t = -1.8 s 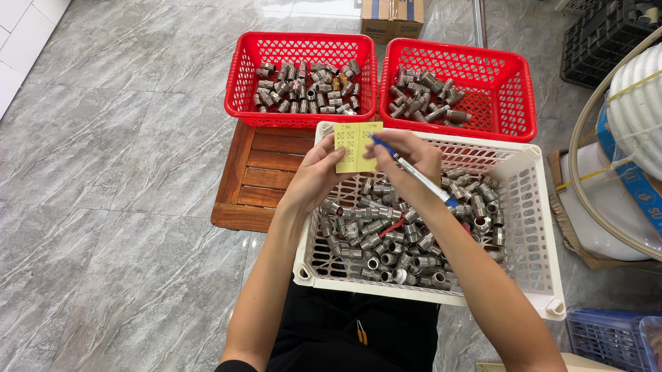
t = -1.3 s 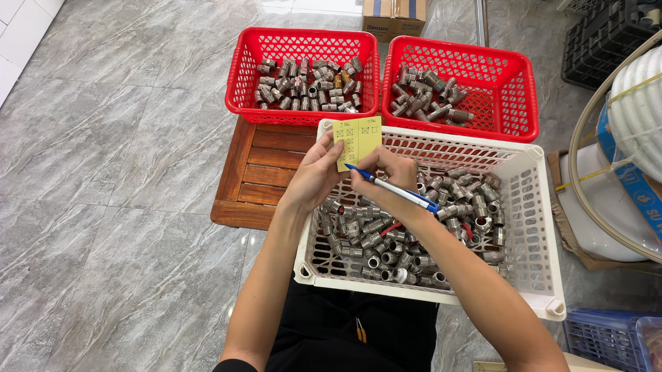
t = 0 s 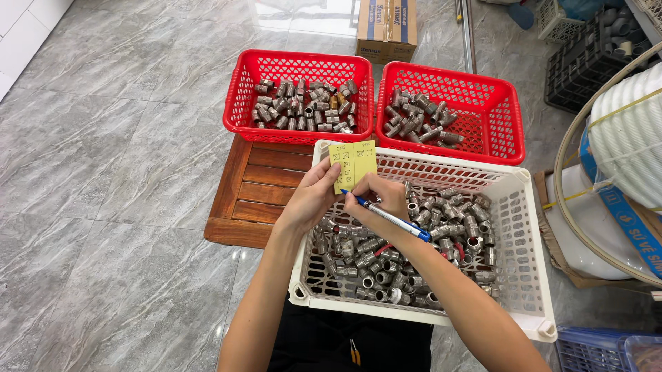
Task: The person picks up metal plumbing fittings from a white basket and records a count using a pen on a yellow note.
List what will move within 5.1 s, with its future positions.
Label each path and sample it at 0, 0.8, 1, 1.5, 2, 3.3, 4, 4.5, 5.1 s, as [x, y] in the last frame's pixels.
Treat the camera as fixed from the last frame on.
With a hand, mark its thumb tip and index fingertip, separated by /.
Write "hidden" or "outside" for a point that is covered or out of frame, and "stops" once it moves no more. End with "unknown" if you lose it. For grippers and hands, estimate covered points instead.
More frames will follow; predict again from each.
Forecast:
yellow sticky note pad: [353, 166] [352, 167] [353, 166] [353, 165] [358, 181] [279, 174] stops
blue and white pen: [387, 216] [385, 216] [385, 215] [386, 216] [354, 191] [275, 180] [279, 185] stops
short straight metal fitting: hidden hidden hidden hidden hidden hidden [368, 188] [369, 155] [371, 169]
left hand: [340, 163]/[349, 148] [339, 164]/[349, 149] [339, 165]/[348, 149] [338, 164]/[347, 149] [343, 168]/[359, 151] [284, 177]/[277, 165] [347, 167]/[350, 158] [364, 158]/[363, 144] [378, 180]/[375, 153]
right hand: [349, 194]/[358, 196] [348, 196]/[356, 198] [348, 195]/[357, 198] [352, 194]/[359, 197] [373, 170]/[375, 146] [356, 207]/[369, 197] [366, 190]/[367, 186] [370, 165]/[379, 140] [365, 176]/[368, 154]

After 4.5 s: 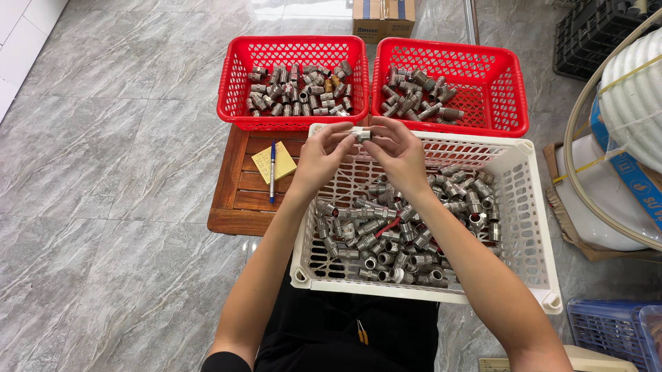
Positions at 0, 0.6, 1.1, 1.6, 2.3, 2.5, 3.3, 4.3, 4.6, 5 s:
yellow sticky note pad: [274, 162] [274, 162] [274, 162] [274, 162] [274, 162] [274, 162] [274, 162] [262, 139] [338, 151] [358, 147]
blue and white pen: [272, 173] [272, 173] [272, 173] [272, 173] [272, 173] [272, 173] [272, 173] [266, 153] [338, 168] [402, 175]
short straight metal fitting: [360, 134] [362, 148] [361, 150] [360, 145] [346, 123] [307, 96] stops
left hand: [356, 138]/[355, 124] [371, 159]/[366, 132] [353, 152]/[365, 137] [350, 141]/[359, 124] [354, 126]/[343, 120] [315, 99]/[305, 98] [267, 167]/[249, 172] [278, 144]/[257, 138] [356, 169]/[342, 143] [348, 147]/[352, 141]
right hand: [363, 145]/[371, 118] [359, 157]/[360, 134] [355, 155]/[358, 136] [354, 155]/[360, 135] [369, 139]/[366, 125] [371, 144]/[368, 129] [365, 148]/[359, 136] [348, 155]/[340, 143] [362, 150]/[343, 145] [380, 147]/[382, 149]

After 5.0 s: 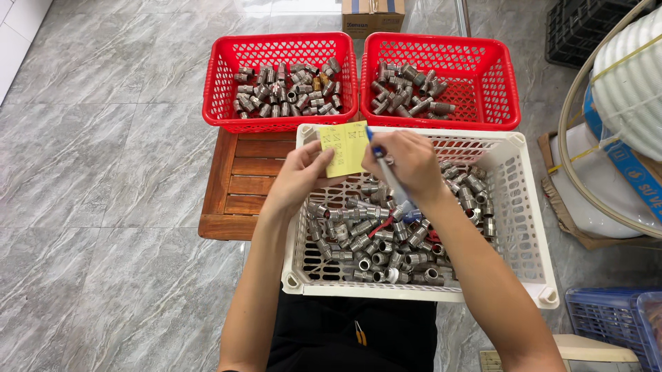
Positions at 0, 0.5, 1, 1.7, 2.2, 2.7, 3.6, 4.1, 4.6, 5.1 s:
yellow sticky note pad: [344, 149] [344, 148] [345, 148] [345, 149] [347, 165] [249, 160] [266, 184] stops
blue and white pen: [391, 176] [392, 179] [385, 184] [393, 180] [343, 167] [238, 165] [261, 183] [257, 186] stops
left hand: [334, 149]/[339, 143] [331, 152]/[341, 143] [330, 152]/[339, 141] [330, 154]/[339, 143] [349, 174]/[343, 144] [248, 161]/[234, 147] [264, 168]/[261, 159] [430, 237]/[413, 178] [406, 228]/[414, 188] [378, 191]/[366, 176]
right hand: [367, 148]/[370, 150] [346, 171]/[352, 164] [349, 176]/[355, 172] [349, 168]/[351, 167] [358, 157]/[352, 130] [376, 145]/[371, 133] [458, 176]/[463, 168] [424, 189]/[449, 180] [437, 190]/[451, 167] [441, 174]/[437, 165]

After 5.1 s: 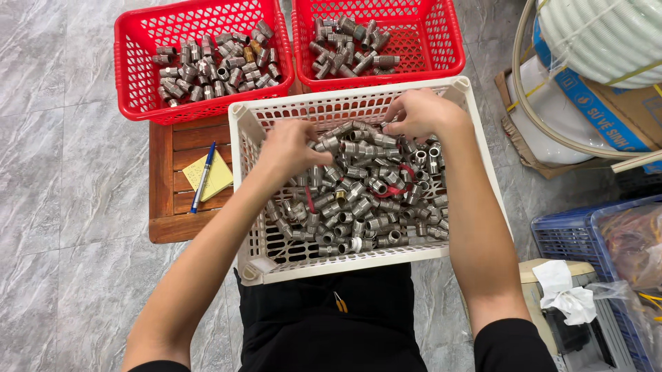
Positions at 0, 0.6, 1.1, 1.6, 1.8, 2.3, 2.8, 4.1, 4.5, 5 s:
metal tee fitting: hidden hidden hidden hidden [428, 202] [325, 96] [320, 100] [316, 104] [330, 122] [310, 105]
left hand: [331, 160]/[317, 147] [353, 200]/[355, 160] [332, 185]/[338, 165] [330, 182]/[337, 163] [331, 181]/[337, 162] [327, 129]/[312, 92] [326, 129]/[310, 90] [305, 110]/[299, 81] [329, 138]/[322, 114] [305, 113]/[299, 95]
right hand: [391, 131]/[388, 123] [385, 149]/[388, 140] [414, 217]/[429, 192] [419, 221]/[422, 199] [429, 215]/[426, 199] [327, 113]/[324, 84] [322, 111]/[320, 96] [324, 119]/[327, 94] [321, 130]/[315, 102] [324, 114]/[315, 105]

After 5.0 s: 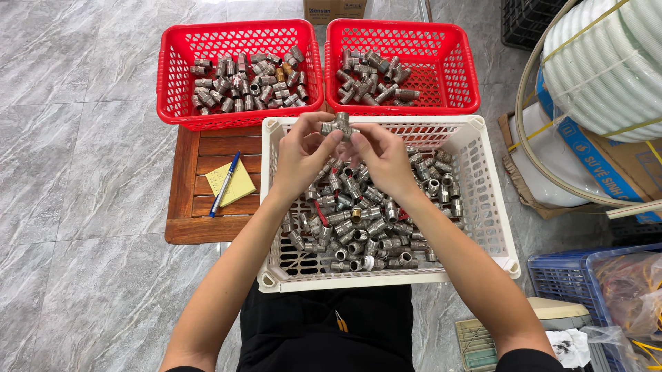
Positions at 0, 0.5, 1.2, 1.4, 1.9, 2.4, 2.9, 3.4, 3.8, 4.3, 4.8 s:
yellow sticky note pad: [231, 183] [231, 183] [231, 183] [228, 182] [221, 178] [298, 153] [317, 153] [301, 158] [296, 159] stops
blue and white pen: [224, 184] [224, 184] [224, 184] [221, 184] [212, 177] [290, 144] [400, 150] [379, 162] [367, 181] stops
metal tee fitting: [339, 127] [414, 86] [393, 91] [385, 92] stops
left hand: [338, 134]/[333, 117] [340, 150]/[341, 147] [217, 173]/[197, 182] [239, 190]/[204, 188] [235, 183]/[215, 181] [309, 158]/[289, 145] [324, 162]/[313, 146] [324, 157]/[307, 150] [319, 158]/[306, 150] [320, 159]/[311, 152] [323, 167]/[313, 152]
right hand: [354, 136]/[345, 128] [418, 82]/[417, 72] [374, 104]/[373, 87] [371, 115]/[370, 100] [365, 123]/[363, 110] [336, 148]/[319, 139] [384, 103]/[393, 114] [332, 150]/[332, 141] [329, 154]/[338, 156] stops

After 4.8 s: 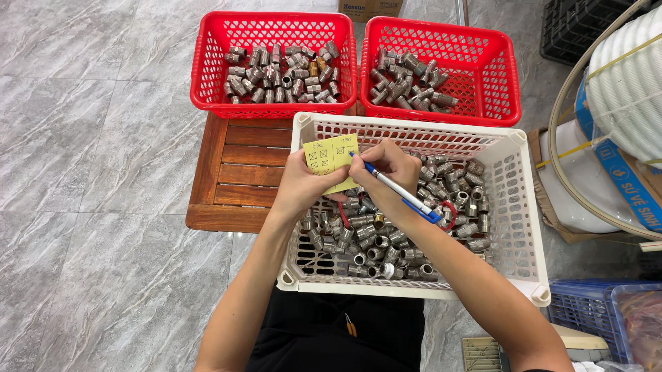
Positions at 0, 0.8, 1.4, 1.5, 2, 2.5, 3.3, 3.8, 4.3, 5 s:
yellow sticky note pad: [332, 163] [329, 165] [245, 174] stops
blue and white pen: [396, 187] [342, 156] [251, 169] stops
chrome angle valve: hidden hidden hidden hidden hidden hidden [373, 184] [359, 155] [364, 139] [366, 135]
left hand: [354, 169]/[343, 152] [346, 156]/[337, 153] [255, 167]/[225, 162] [254, 166]/[225, 159] [252, 165]/[216, 155] [335, 159]/[335, 146] [372, 205]/[376, 177] [349, 168]/[345, 142] [350, 152]/[346, 129] [358, 144]/[353, 121]
right hand: [357, 157]/[365, 162] [378, 136]/[375, 110] [402, 129]/[398, 118] [398, 133]/[393, 121] [364, 193]/[364, 196] [364, 210]/[363, 190] [376, 194]/[378, 187] [373, 165]/[366, 142] [378, 151]/[383, 129] [379, 142]/[379, 122]

